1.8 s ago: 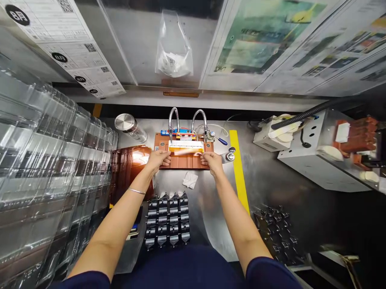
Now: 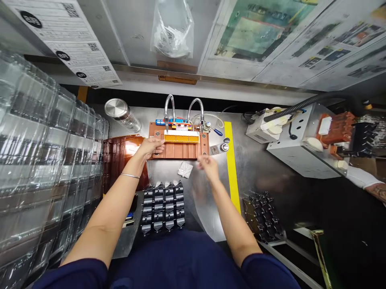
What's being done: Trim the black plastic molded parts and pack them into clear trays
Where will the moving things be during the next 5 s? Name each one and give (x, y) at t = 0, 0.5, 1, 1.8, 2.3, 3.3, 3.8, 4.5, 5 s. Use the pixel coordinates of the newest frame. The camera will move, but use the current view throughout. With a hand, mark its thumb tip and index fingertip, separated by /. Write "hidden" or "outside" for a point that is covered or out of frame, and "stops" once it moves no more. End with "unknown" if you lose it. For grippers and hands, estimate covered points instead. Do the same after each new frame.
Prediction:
black plastic molded part: (179, 205) (192, 177) (183, 139) (183, 137) (179, 178) (136, 212) (115, 237) hidden outside
small white wiping cloth: (185, 169) (185, 169) (185, 169) (185, 169) (182, 169) (176, 168) (182, 225) stops
left hand: (165, 142)/(162, 142) (156, 153)/(156, 152) (173, 150)/(179, 147) (170, 140)/(165, 134) (160, 193)/(167, 186) (124, 248)/(118, 232) outside/(84, 271) unknown
right hand: (194, 158)/(197, 159) (193, 189)/(192, 180) (197, 148)/(196, 142) (204, 136)/(204, 132) (180, 196)/(173, 184) (171, 191)/(170, 179) (218, 130)/(217, 128) (202, 145)/(202, 139) (133, 198)/(129, 184)

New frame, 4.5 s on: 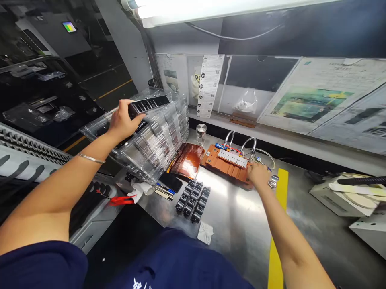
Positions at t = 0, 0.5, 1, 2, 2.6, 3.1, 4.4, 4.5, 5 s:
black plastic molded part: (148, 104) (165, 107) stops
amber film sheet: hidden (177, 154) (172, 148) (180, 147) (170, 131) (167, 124) (164, 127) (164, 126) (169, 138)
left hand: (144, 115)/(132, 103) (161, 143)/(166, 133) (174, 162)/(173, 167) (180, 155)/(178, 155) (183, 153)/(186, 154) (187, 151)/(190, 154) (186, 150)/(189, 151) (186, 149)/(189, 150) (177, 139)/(186, 144)
right hand: (249, 167)/(250, 165) (186, 178)/(187, 169) (183, 173)/(184, 173) (168, 187)/(174, 177) (184, 151)/(185, 151) (188, 150)/(185, 150) (186, 147)/(183, 149) (187, 147)/(183, 149) (192, 150)/(195, 153)

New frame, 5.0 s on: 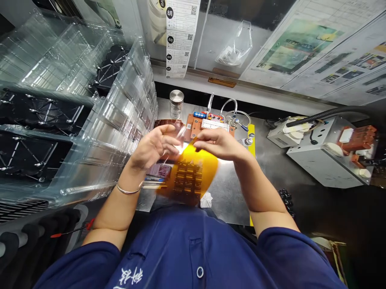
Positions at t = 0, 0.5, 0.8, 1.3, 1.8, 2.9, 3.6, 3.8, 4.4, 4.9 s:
black plastic molded part: (197, 180) (197, 180) (197, 180) (197, 180) (197, 180) (197, 180) (197, 180) (197, 180) (197, 180) (211, 165)
amber film sheet: (190, 171) (187, 149) (180, 152) (182, 168) (191, 175) (214, 135) (215, 129) stops
left hand: (165, 134)/(175, 134) (174, 148)/(172, 143) (180, 152)/(178, 146) (183, 165)/(188, 166) (191, 171)/(195, 170) (208, 123)/(206, 133) (205, 125)/(203, 126) (205, 125)/(203, 126) (203, 126)/(202, 126) (194, 134)/(194, 135)
right hand: (195, 144)/(195, 145) (209, 129)/(209, 132) (188, 143)/(185, 138) (188, 165)/(182, 168) (198, 165)/(193, 168) (230, 133)/(231, 133) (229, 134)/(230, 134) (229, 134)/(230, 134) (228, 138)/(229, 141) (211, 167)/(210, 163)

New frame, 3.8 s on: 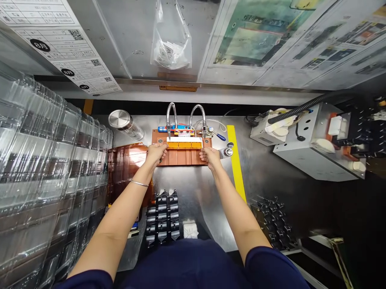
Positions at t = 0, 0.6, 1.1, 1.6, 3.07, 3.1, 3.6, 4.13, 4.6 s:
black plastic molded part: (174, 215) (174, 215) (185, 193) (182, 155) (184, 197) (182, 197) (154, 219) (151, 227) (161, 225)
small white wiping cloth: (190, 230) (190, 230) (190, 230) (190, 230) (190, 230) (190, 230) (193, 207) (235, 154) (215, 159)
left hand: (168, 145)/(165, 148) (167, 146)/(165, 148) (153, 164)/(155, 163) (175, 160)/(178, 155) (167, 210)/(172, 200) (167, 211)/(168, 201) (145, 239)/(141, 227) (140, 247)/(138, 233) (145, 254)/(146, 227)
right hand: (201, 149)/(202, 150) (200, 156)/(202, 158) (185, 200)/(184, 192) (191, 160)/(188, 153) (186, 214)/(181, 195) (184, 220)/(180, 198) (195, 227)/(189, 216) (227, 167)/(231, 156) (212, 178)/(214, 165)

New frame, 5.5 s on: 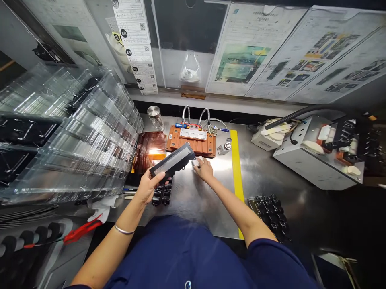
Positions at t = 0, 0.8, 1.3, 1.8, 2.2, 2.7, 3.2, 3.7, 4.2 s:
black plastic molded part: (173, 162) (176, 171) (174, 174) (164, 174) (35, 93) (59, 93) stops
amber film sheet: hidden hidden hidden hidden (142, 162) (135, 158) (119, 167) (102, 175) (130, 169)
left hand: (166, 172)/(161, 168) (165, 181)/(162, 170) (166, 187)/(161, 175) (162, 197)/(150, 183) (18, 117)/outside (85, 171)/(86, 155) (139, 163)/(140, 162) (141, 172)/(149, 171) (136, 162)/(139, 161)
right hand: (195, 166)/(198, 158) (220, 132)/(220, 132) (220, 136)/(220, 135) unknown

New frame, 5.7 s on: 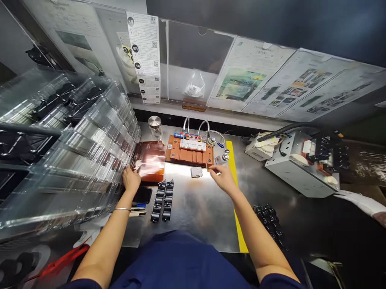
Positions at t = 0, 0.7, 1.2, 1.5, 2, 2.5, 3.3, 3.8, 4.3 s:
black plastic molded part: (168, 201) (168, 201) (168, 201) (168, 201) (168, 201) (183, 185) (193, 149) (194, 150) (192, 170)
left hand: (138, 169)/(135, 164) (184, 147)/(181, 150) (182, 145)/(180, 146) (182, 145)/(179, 146) (181, 147)/(180, 147) (169, 152)/(169, 154) (188, 153)/(190, 152) (187, 149)/(187, 146) (183, 174)/(181, 166)
right hand: (211, 171)/(210, 172) (205, 152)/(206, 153) (205, 151)/(207, 152) (205, 151)/(207, 152) (201, 158)/(203, 159) (184, 186)/(183, 184) (219, 146)/(219, 145) (221, 144)/(219, 142) (207, 172)/(203, 163)

